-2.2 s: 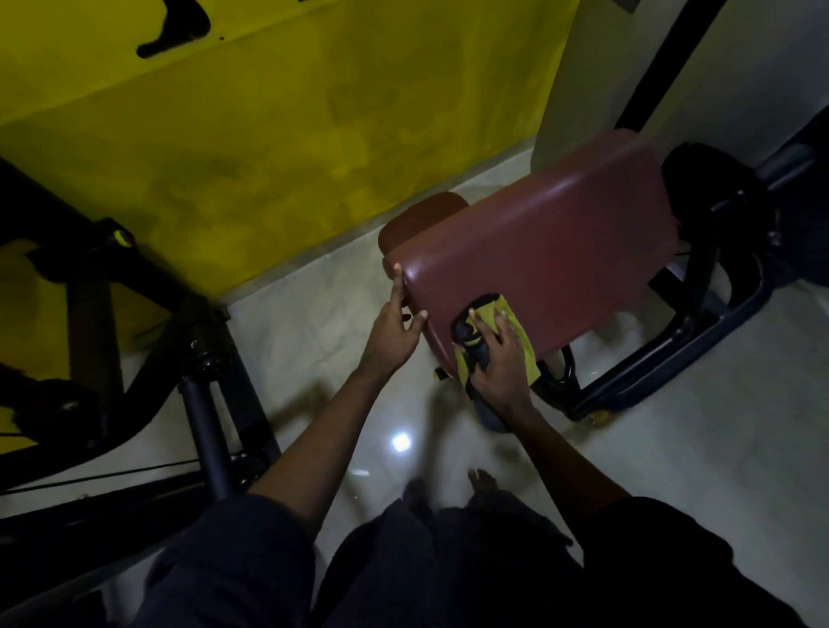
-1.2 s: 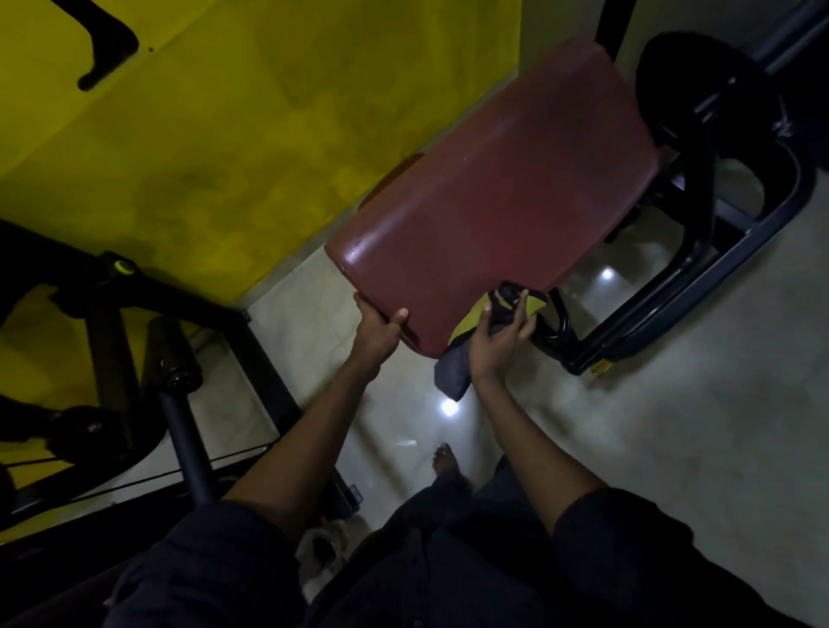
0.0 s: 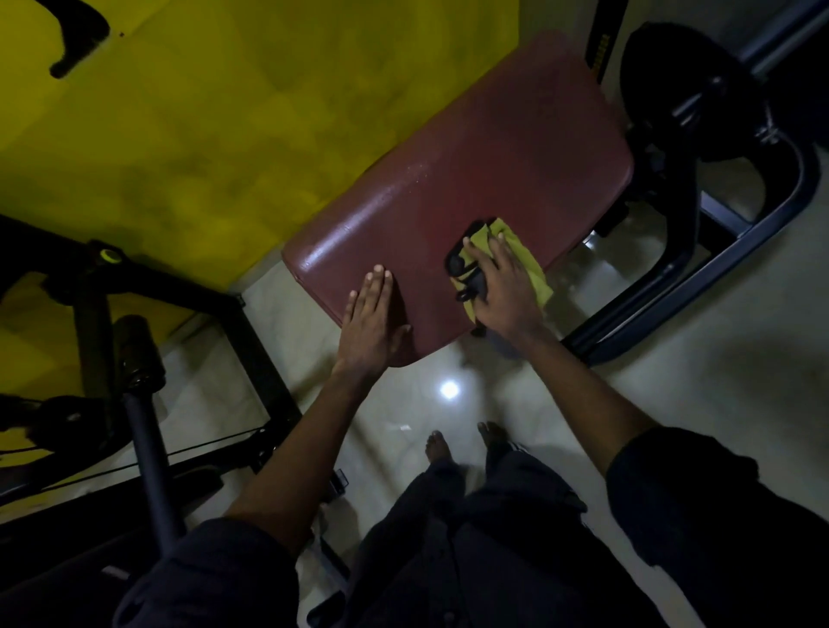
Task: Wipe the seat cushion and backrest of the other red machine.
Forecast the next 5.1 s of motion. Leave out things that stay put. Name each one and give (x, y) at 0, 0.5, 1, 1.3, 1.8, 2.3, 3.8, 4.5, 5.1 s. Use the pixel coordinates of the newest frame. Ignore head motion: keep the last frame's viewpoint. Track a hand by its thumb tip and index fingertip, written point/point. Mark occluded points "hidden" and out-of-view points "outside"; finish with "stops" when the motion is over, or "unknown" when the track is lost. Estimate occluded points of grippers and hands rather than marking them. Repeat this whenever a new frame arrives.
yellow and grey cleaning cloth: (500, 268) (468, 252) (460, 245) (473, 236) (530, 219) (580, 165) (607, 128) (593, 131) (565, 103)
left hand: (404, 326)/(382, 275) (389, 298)/(363, 249) (389, 294)/(364, 250) (389, 290)/(364, 248) (447, 261)/(427, 218) (484, 242)/(454, 197) (531, 205)/(505, 149) (485, 200)/(456, 157) (432, 225)/(405, 188)
right hand: (478, 290)/(475, 235) (442, 278)/(429, 224) (444, 274)/(427, 219) (432, 247)/(451, 198) (488, 241)/(503, 187) (545, 181)/(564, 126) (588, 97)/(612, 82) (545, 159)/(564, 98) (517, 126)/(530, 73)

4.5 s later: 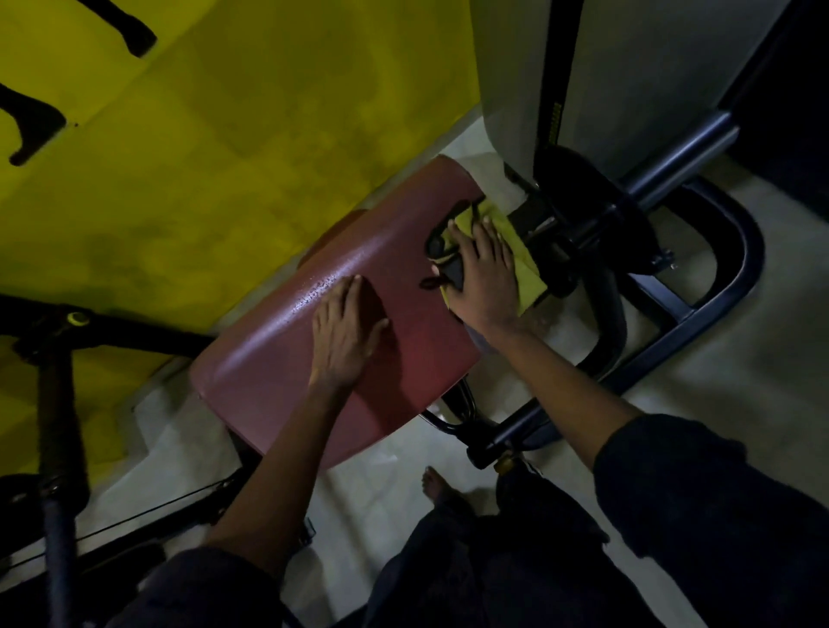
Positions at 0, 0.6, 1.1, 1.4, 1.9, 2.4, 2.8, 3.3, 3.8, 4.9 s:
yellow and grey cleaning cloth: (490, 256) (459, 232) (397, 255) (351, 282) (278, 326) (241, 350) (212, 367) (204, 369) (198, 369) (222, 342)
left hand: (384, 321)/(355, 280) (330, 347)/(306, 309) (294, 347)/(282, 317) (256, 367)/(234, 344) (231, 410)/(213, 393) (235, 431)/(232, 407) (216, 452)/(240, 410) (202, 423)/(239, 409) (215, 407)/(232, 395) (203, 383)/(220, 363)
right hand: (445, 280)/(460, 224) (413, 252)/(425, 202) (338, 276)/(350, 235) (310, 311)/(309, 271) (234, 355)/(240, 318) (235, 390)/(208, 355) (206, 417)/(193, 383) (180, 400)/(184, 380) (173, 392)/(185, 369) (193, 340)/(217, 327)

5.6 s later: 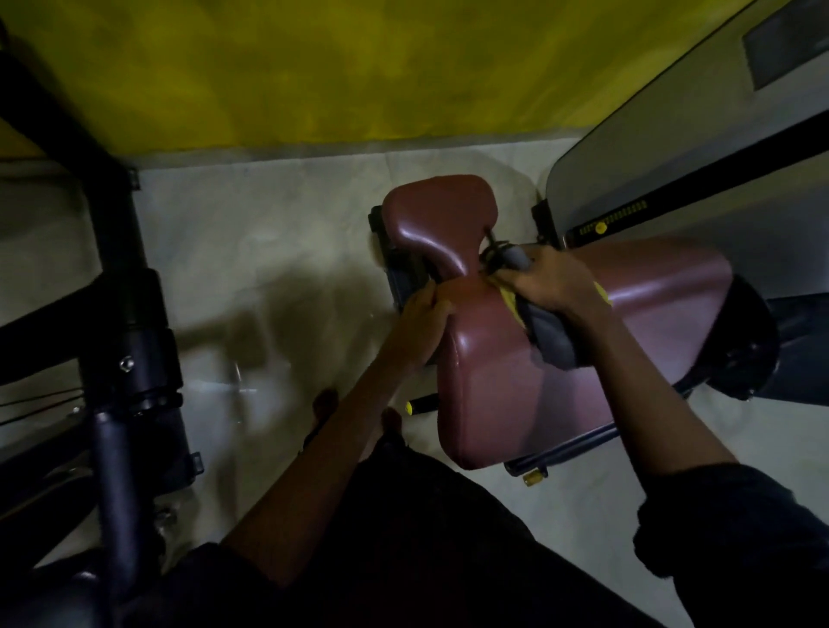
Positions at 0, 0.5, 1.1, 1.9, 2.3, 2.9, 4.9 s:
yellow and grey cleaning cloth: (541, 306) (562, 317) (576, 304) (615, 294) (590, 283) (605, 267) (707, 263)
left hand: (460, 304)/(455, 306) (455, 285)/(444, 280) (503, 279)/(482, 295) (527, 282)/(501, 289) (528, 275)/(509, 281) (530, 267)/(512, 276) (656, 244)/(618, 246)
right hand: (495, 272)/(508, 267) (553, 284)/(560, 272) (547, 281)/(551, 264) (597, 268)/(599, 261) (564, 266)/(566, 254) (568, 247)/(580, 242) (729, 225)/(706, 242)

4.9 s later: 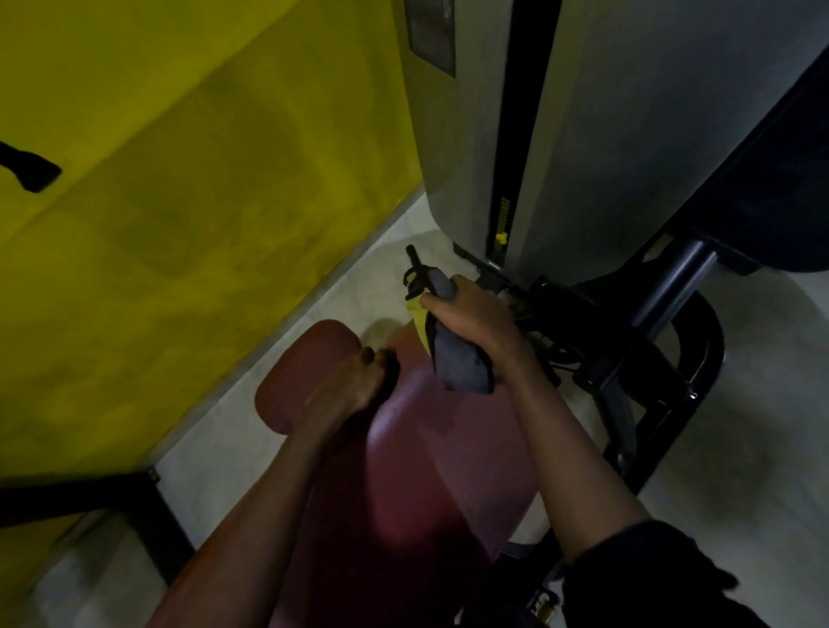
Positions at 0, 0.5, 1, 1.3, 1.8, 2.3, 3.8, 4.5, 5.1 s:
yellow and grey cleaning cloth: (448, 330) (462, 329) (475, 327) (428, 361) (390, 384) (407, 362) (323, 354) (317, 357) (306, 362)

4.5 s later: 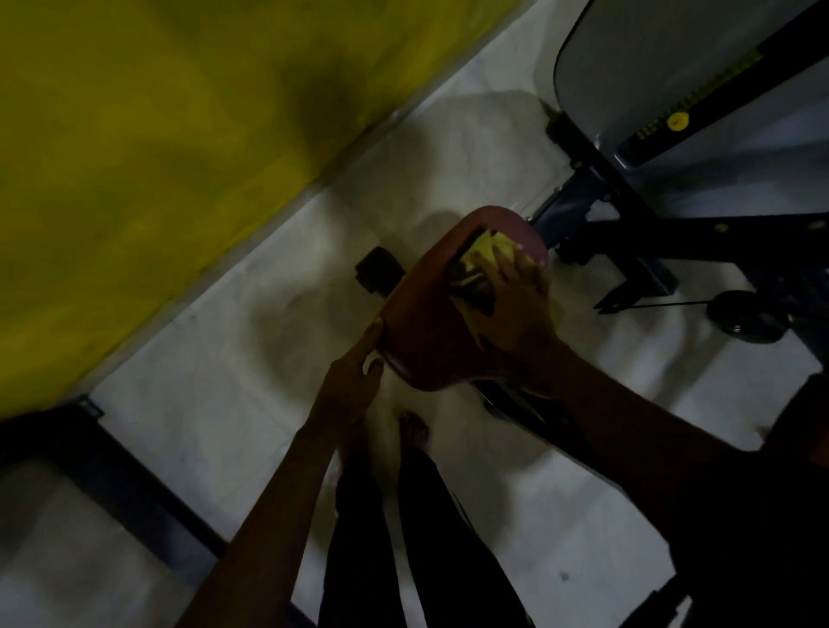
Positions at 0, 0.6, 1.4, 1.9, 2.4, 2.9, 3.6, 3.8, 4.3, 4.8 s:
yellow and grey cleaning cloth: (495, 272) (482, 278) (424, 325) (426, 354) (466, 373) (431, 306) (448, 275) (473, 254) (471, 250) (505, 241)
left hand: (379, 361)/(371, 316) (377, 355)/(374, 324) (296, 339)/(352, 337) (306, 307)/(321, 299) (329, 318)/(373, 327) (378, 350)/(374, 333) (409, 343)/(379, 315) (414, 340)/(384, 302) (441, 313)/(406, 277) (466, 330)/(426, 265)
right hand: (462, 297)/(480, 256) (437, 294)/(453, 254) (383, 351)/(380, 312) (397, 388)/(376, 353) (441, 402)/(427, 364) (386, 329)/(381, 300) (393, 303)/(401, 277) (433, 263)/(441, 242) (427, 256)/(435, 233) (462, 241)/(483, 218)

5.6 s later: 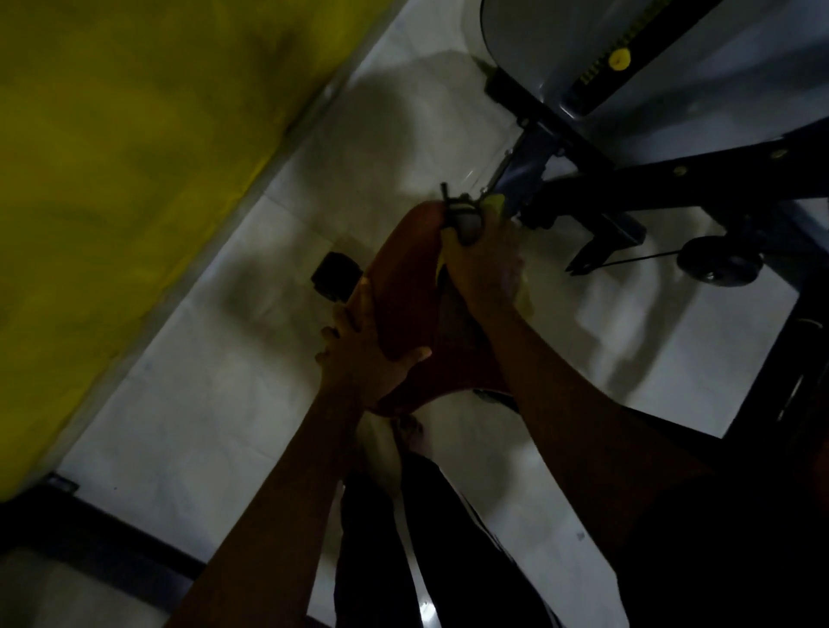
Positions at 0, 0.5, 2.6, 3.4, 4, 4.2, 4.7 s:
yellow and grey cleaning cloth: (479, 246) (490, 282) (379, 444) (377, 399) (366, 324) (366, 334) (398, 255)
left hand: (428, 352)/(361, 283) (427, 348)/(361, 281) (326, 347)/(321, 331) (239, 350)/(299, 345) (249, 398)/(315, 376) (316, 382)/(320, 365) (338, 378)/(318, 345)
right hand: (447, 229)/(475, 214) (472, 263)/(508, 257) (399, 410)/(441, 405) (356, 425)/(341, 386) (323, 339)/(324, 309) (309, 369)/(325, 340) (385, 276)/(390, 249)

